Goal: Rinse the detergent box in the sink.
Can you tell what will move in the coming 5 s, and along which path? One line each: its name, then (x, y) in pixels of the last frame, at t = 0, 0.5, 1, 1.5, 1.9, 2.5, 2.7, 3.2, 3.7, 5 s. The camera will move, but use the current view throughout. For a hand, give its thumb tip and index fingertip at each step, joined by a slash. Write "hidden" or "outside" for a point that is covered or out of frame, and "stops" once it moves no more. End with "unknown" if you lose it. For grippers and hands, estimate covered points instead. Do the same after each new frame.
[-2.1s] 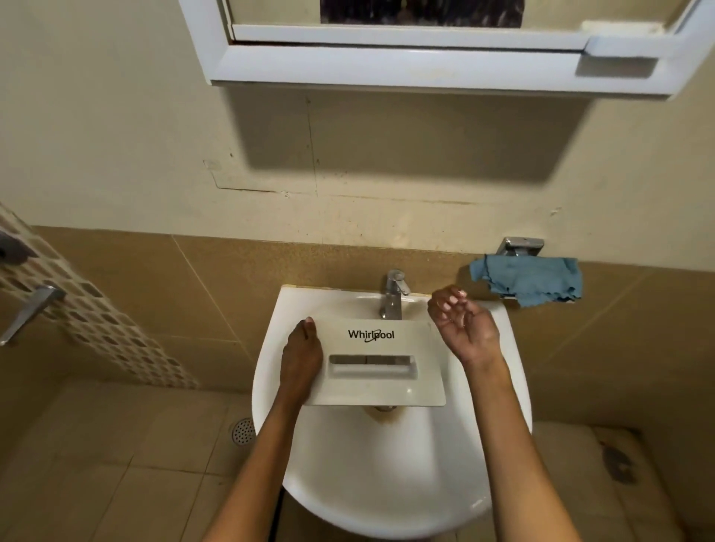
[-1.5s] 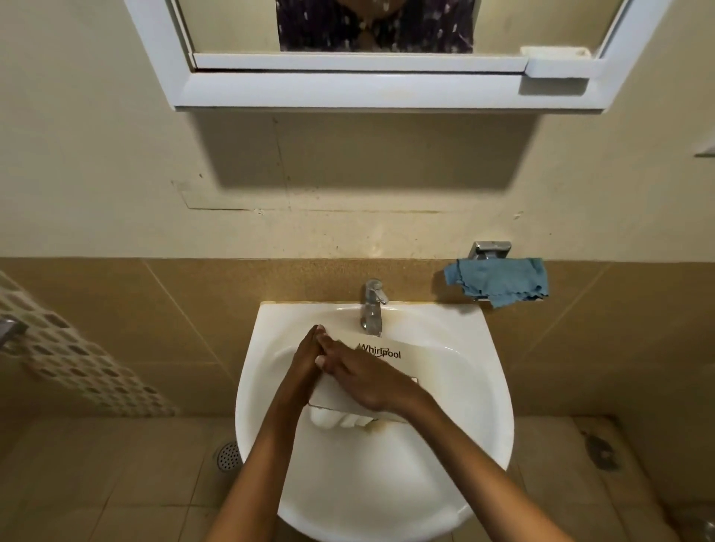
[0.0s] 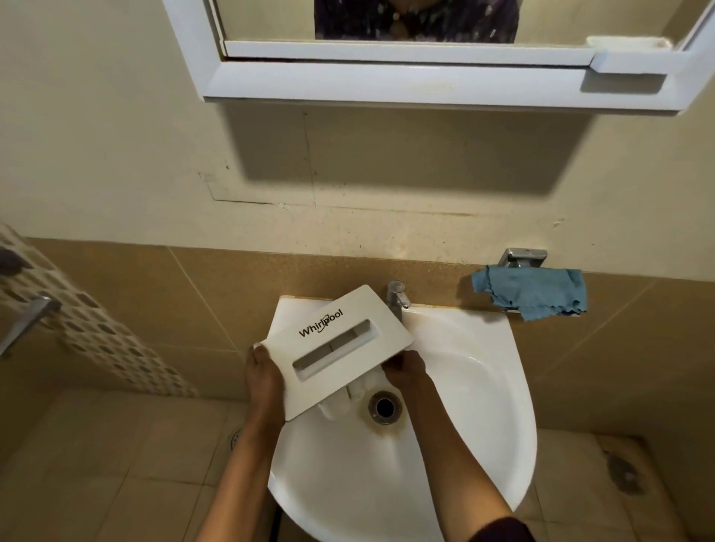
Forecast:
white Whirlpool detergent drawer: hidden hidden (360, 356) (365, 349) (364, 351) (362, 357) (364, 356) (370, 365) (376, 383) (373, 381)

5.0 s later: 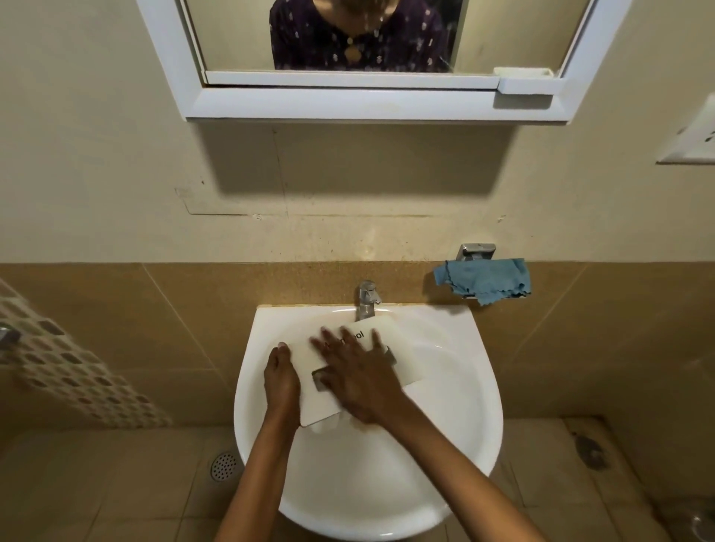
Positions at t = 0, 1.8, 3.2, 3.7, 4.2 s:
white Whirlpool detergent drawer: (352, 371) (326, 363) (352, 347) (351, 354) (337, 329)
left hand: (280, 344)/(287, 341) (254, 354)/(268, 356) (280, 302)/(296, 311) (290, 288)/(292, 318) (318, 351)/(310, 366)
right hand: (324, 370)/(314, 333) (392, 345)/(400, 311) (379, 307)/(392, 315) (409, 286)/(394, 330) (356, 326)/(360, 334)

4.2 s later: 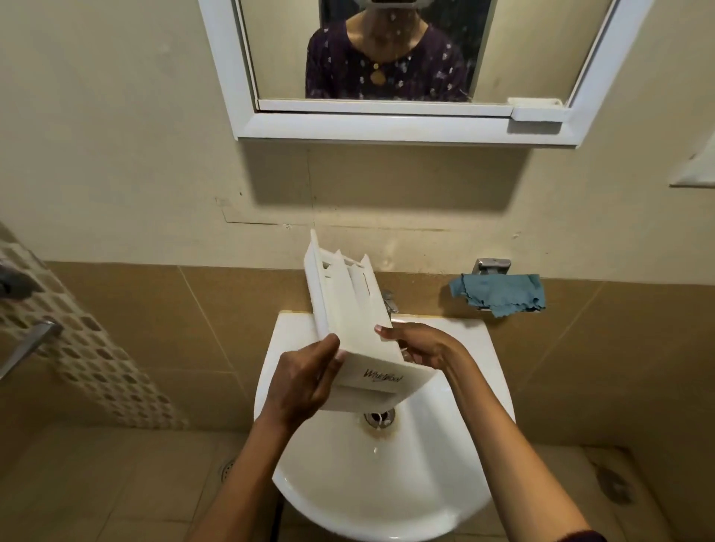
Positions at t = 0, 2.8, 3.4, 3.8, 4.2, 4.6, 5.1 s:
white Whirlpool detergent drawer: (357, 330) (367, 401) stops
left hand: (342, 344)/(333, 359) (337, 379)/(337, 352) stops
right hand: (374, 330)/(377, 339) (402, 342)/(406, 342) (351, 351)/(348, 346) (352, 346)/(352, 346) (357, 350)/(356, 346) (358, 352)/(360, 346) (366, 352)/(357, 348)

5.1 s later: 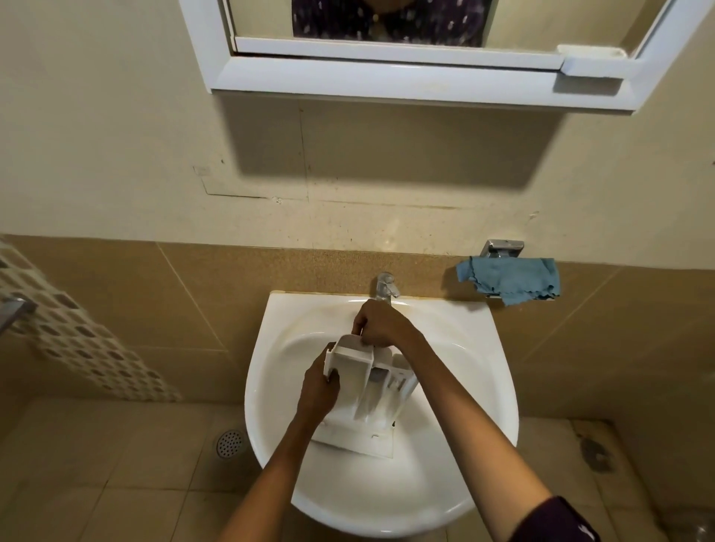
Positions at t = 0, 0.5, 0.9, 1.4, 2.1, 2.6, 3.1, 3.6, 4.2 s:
right hand: (365, 341)/(356, 335) (358, 340)/(356, 336) (375, 342)/(362, 341) (386, 336)/(376, 341) (405, 342)/(410, 334) (374, 357)/(373, 345) (376, 352)/(379, 350) (400, 345)/(389, 342) (388, 341)/(377, 339)

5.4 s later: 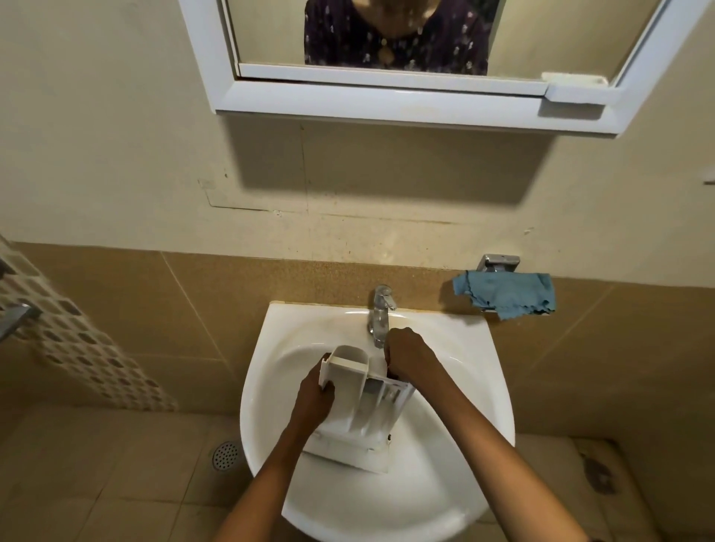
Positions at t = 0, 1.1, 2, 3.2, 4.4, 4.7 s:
white Whirlpool detergent drawer: (359, 407) (359, 408) (359, 408) (334, 387) (339, 377) (337, 375)
left hand: (328, 384)/(327, 363) (327, 384)/(328, 369) (329, 385)/(329, 371) (297, 389)/(285, 356) (314, 369)/(292, 354) (314, 372)/(290, 353)
right hand: (395, 359)/(391, 350) (397, 370)/(388, 368) (402, 390)/(381, 368) (373, 356)/(373, 368) (378, 379)/(370, 377) (343, 385)/(371, 369)

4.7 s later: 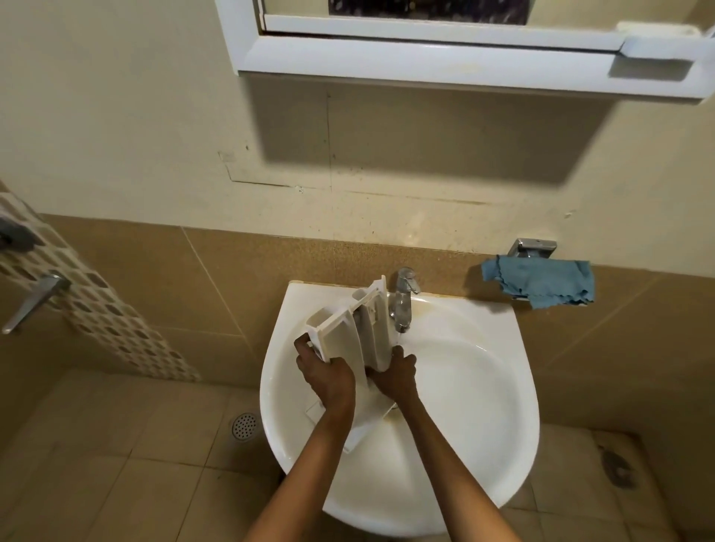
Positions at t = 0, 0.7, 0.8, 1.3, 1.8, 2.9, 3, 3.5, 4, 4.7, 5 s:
white Whirlpool detergent drawer: (356, 358) (357, 371) (363, 376) (401, 370) (405, 375) (384, 363) (384, 363) (385, 360) (376, 367) (387, 379) (399, 372)
left hand: (334, 354)/(311, 334) (320, 369)/(301, 350) (327, 375)/(311, 361) (377, 362)/(375, 363) (383, 371)/(385, 378) (355, 367)/(346, 350) (358, 364)/(347, 349) (355, 361)/(345, 344) (350, 369)/(344, 357) (354, 395)/(358, 389) (362, 398)/(369, 392)
right hand: (362, 368)/(391, 352) (414, 369)/(415, 356) (419, 370)/(427, 354) (476, 351)/(481, 322) (482, 348)/(479, 329) (414, 285)/(420, 294) (412, 282)/(419, 290) (406, 276)/(415, 291) (403, 275)/(411, 290) (439, 345)/(451, 337) (450, 309)/(460, 296)

